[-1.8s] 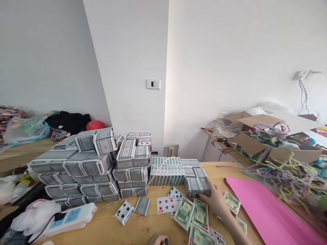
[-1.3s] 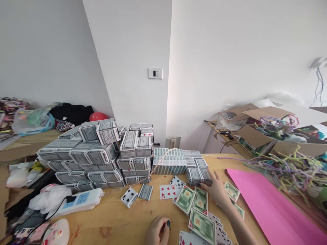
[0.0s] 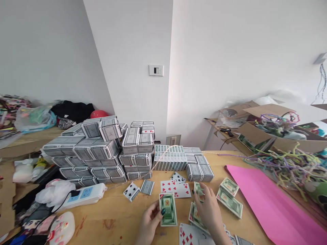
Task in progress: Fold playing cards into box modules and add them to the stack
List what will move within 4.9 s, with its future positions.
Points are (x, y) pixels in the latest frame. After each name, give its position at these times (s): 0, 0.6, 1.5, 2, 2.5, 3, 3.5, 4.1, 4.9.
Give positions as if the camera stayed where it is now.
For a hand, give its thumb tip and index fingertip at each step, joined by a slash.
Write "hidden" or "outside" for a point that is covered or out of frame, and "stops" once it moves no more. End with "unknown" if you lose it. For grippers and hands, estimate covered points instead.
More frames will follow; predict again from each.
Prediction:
green banknote-print card box: (197, 217) (197, 217) (197, 217) (197, 217) (197, 217) (206, 212) (235, 208) (213, 214) (150, 212)
green banknote-print card box: (168, 209) (172, 201) (184, 181) hidden hidden hidden hidden hidden hidden
green banknote-print card box: (200, 191) (196, 194) (188, 179) (190, 149) stops
pile of loose face-up playing cards: (199, 235) (199, 235) (199, 235) (199, 235) (199, 235) outside (215, 231) (186, 219) (176, 212)
folded gray-backed playing card: (244, 241) (244, 241) (244, 241) (244, 241) (244, 241) (244, 241) (244, 241) (244, 241) (227, 234)
left hand: (164, 210)/(164, 199) (169, 205)/(167, 208) (166, 205)/(173, 205) (167, 206)/(173, 213) (184, 233)/(183, 216) outside/(210, 243) outside/(222, 235) (181, 225)/(185, 216) (145, 208)/(144, 200)
right hand: (196, 193)/(198, 184) (194, 200)/(198, 186) (185, 187)/(189, 171) (187, 152)/(196, 148) (196, 201)/(192, 188) (209, 222)/(205, 205) (234, 214)/(238, 205) (213, 221)/(214, 209) (217, 242)/(220, 218)

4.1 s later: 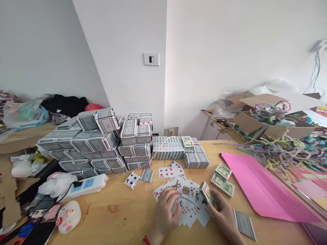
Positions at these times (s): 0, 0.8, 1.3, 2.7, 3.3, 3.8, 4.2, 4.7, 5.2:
green banknote-print card box: (208, 195) (150, 196) (154, 201) (173, 177) stops
pile of loose face-up playing cards: (184, 199) (175, 194) stops
folded gray-backed playing card: (245, 225) (220, 211) (182, 191) (191, 205) stops
left hand: (179, 207)/(183, 198) (146, 194)/(145, 188) (151, 196)/(150, 191) (165, 179)/(165, 171) (168, 178)/(167, 170) (169, 177)/(166, 169) (166, 179)/(169, 171) (166, 177)/(169, 177) (166, 176)/(167, 174)
right hand: (208, 202)/(209, 192) (211, 218)/(214, 199) (179, 192)/(176, 185) (180, 175)/(177, 177) (177, 178)/(177, 169) (177, 178)/(176, 176) (178, 178)/(176, 177) stops

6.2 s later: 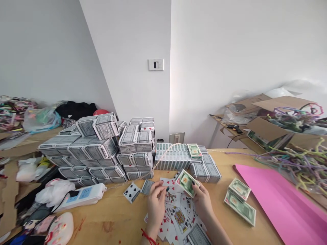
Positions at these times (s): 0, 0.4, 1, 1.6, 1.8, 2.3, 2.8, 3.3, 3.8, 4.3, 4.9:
green banknote-print card box: (188, 183) (187, 191) (190, 192) (185, 190) (185, 188) (183, 184) (181, 189) (180, 191) (184, 189) stops
left hand: (164, 189)/(167, 190) (155, 184)/(158, 184) (167, 191)/(169, 191) (171, 196)/(166, 209) (173, 203)/(166, 214) (170, 191)/(171, 191) (175, 194)/(174, 205) (176, 197)/(172, 210) (176, 199)/(171, 211) (173, 198)/(175, 190) (170, 190)/(173, 195)
right hand: (192, 184)/(190, 183) (191, 183)/(190, 182) (191, 182)/(190, 183) (190, 181)/(188, 184) (192, 179)/(190, 184) (190, 181)/(186, 181) (187, 184)/(183, 183) (187, 184)/(182, 185) (188, 184)/(185, 187) (188, 184)/(184, 183) (187, 184)/(182, 183)

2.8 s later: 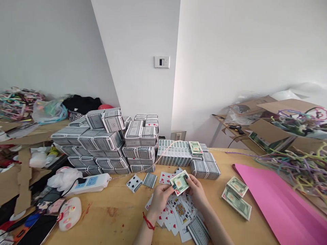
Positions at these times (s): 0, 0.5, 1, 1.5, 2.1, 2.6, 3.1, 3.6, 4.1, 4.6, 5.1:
left hand: (174, 186)/(173, 196) (176, 189)/(171, 201) (175, 191)/(171, 202) (173, 190)/(175, 183) (170, 183)/(173, 187) (171, 182)/(172, 190) (173, 185)/(174, 184) (171, 184)/(171, 176) (170, 184)/(171, 179) (173, 186)/(174, 186) (170, 184)/(172, 184)
right hand: (187, 178)/(182, 177) (187, 178)/(182, 179) (188, 178)/(184, 181) (188, 178)/(184, 177) (187, 178)/(182, 177) (186, 183)/(183, 179) (188, 180)/(183, 177) (186, 181)/(185, 168) (185, 184)/(182, 171) (186, 186)/(182, 178) (190, 182)/(185, 181)

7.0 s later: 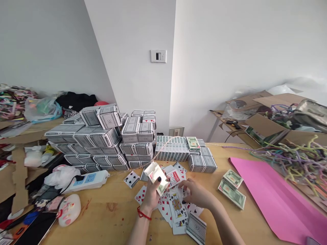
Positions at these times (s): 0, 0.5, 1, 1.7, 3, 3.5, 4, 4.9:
green banknote-print card box: (158, 178) (164, 182) (168, 182) (173, 187) (174, 185) (174, 187) (175, 187) (172, 190)
left hand: (163, 179)/(164, 172) (173, 188)/(170, 179) (178, 193)/(174, 175) (184, 201)/(183, 187) (184, 202)/(183, 193) (186, 203)/(185, 193) (183, 201)/(185, 190) (183, 198)/(186, 188)
right hand: (187, 198)/(180, 190) (191, 186)/(189, 188) (184, 179)/(183, 181) (182, 195)/(174, 197) (182, 186)/(174, 188) (182, 190)/(179, 200) (186, 186)/(180, 183) (177, 184)/(173, 179)

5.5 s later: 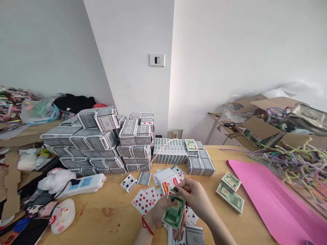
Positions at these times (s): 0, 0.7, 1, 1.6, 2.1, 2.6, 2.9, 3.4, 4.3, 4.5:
green banknote-print card box: (174, 210) (173, 212) (170, 208) (194, 167) (197, 162) stops
green banknote-print card box: (230, 197) (230, 197) (230, 197) (230, 197) (230, 197) (222, 191) (202, 194) (177, 183) (176, 178) (178, 182)
left hand: (176, 200)/(186, 201) (174, 202)/(185, 201) (170, 202)/(180, 192) (161, 181)/(176, 185) (156, 178)/(158, 182) (155, 177)/(154, 186) (158, 179)/(157, 187) (173, 189)/(172, 175) (172, 191)/(176, 181) (174, 192)/(178, 184)
right hand: (177, 187)/(179, 193) (173, 191)/(171, 194) (176, 200)/(167, 187) (203, 168)/(202, 166) (215, 168)/(216, 166) (226, 205)/(225, 188) (210, 203)/(207, 186) (186, 189)/(182, 170) (185, 179)/(181, 176) (185, 179)/(180, 175)

